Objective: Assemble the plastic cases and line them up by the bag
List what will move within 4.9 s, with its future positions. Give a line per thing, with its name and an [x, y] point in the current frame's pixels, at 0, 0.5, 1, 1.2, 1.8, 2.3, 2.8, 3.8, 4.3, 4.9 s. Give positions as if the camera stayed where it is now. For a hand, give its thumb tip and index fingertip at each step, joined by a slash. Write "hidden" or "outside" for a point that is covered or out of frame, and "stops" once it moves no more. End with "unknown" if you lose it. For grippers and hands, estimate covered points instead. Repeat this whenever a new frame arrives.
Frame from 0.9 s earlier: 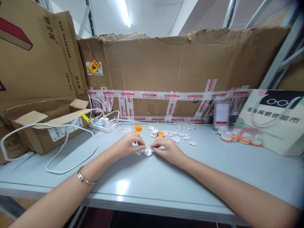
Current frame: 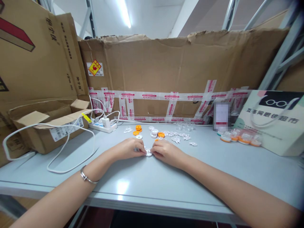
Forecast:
orange round plastic cap: hidden hidden [157, 142] [155, 140] [152, 144] [147, 143] [147, 146] [149, 150] stops
left hand: [146, 154]/[148, 155] [145, 153]/[147, 155] [145, 149]/[145, 151] [145, 148]/[145, 150] [149, 140]/[150, 145] [147, 140]/[145, 143] [148, 144]/[146, 147] [145, 151]/[147, 153] [143, 150]/[149, 156] [145, 151]/[151, 155]
right hand: [154, 152]/[150, 154] [157, 147]/[153, 149] [158, 145]/[159, 145] [157, 139]/[157, 142] [154, 140]/[155, 144] [151, 157]/[153, 145] [149, 157]/[150, 150] [149, 156]/[149, 150] [151, 157]/[149, 151] [152, 156]/[151, 152]

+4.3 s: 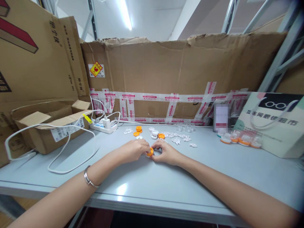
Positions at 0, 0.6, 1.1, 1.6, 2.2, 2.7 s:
white round plastic case base: [150, 154] [151, 153] [150, 153] [149, 142] [151, 143] [151, 148]
orange round plastic cap: [150, 152] [151, 152] [150, 151] [149, 141] [151, 143] [151, 147]
left hand: [144, 151]/[149, 156] [146, 152]/[151, 156] [149, 157]/[150, 156] [148, 146]/[148, 142] [151, 146]/[155, 138] [151, 153]/[156, 145]
right hand: [151, 158]/[149, 152] [152, 157]/[151, 153] [152, 157]/[151, 153] [153, 142]/[149, 141] [154, 141]/[153, 140] [156, 137]/[153, 142]

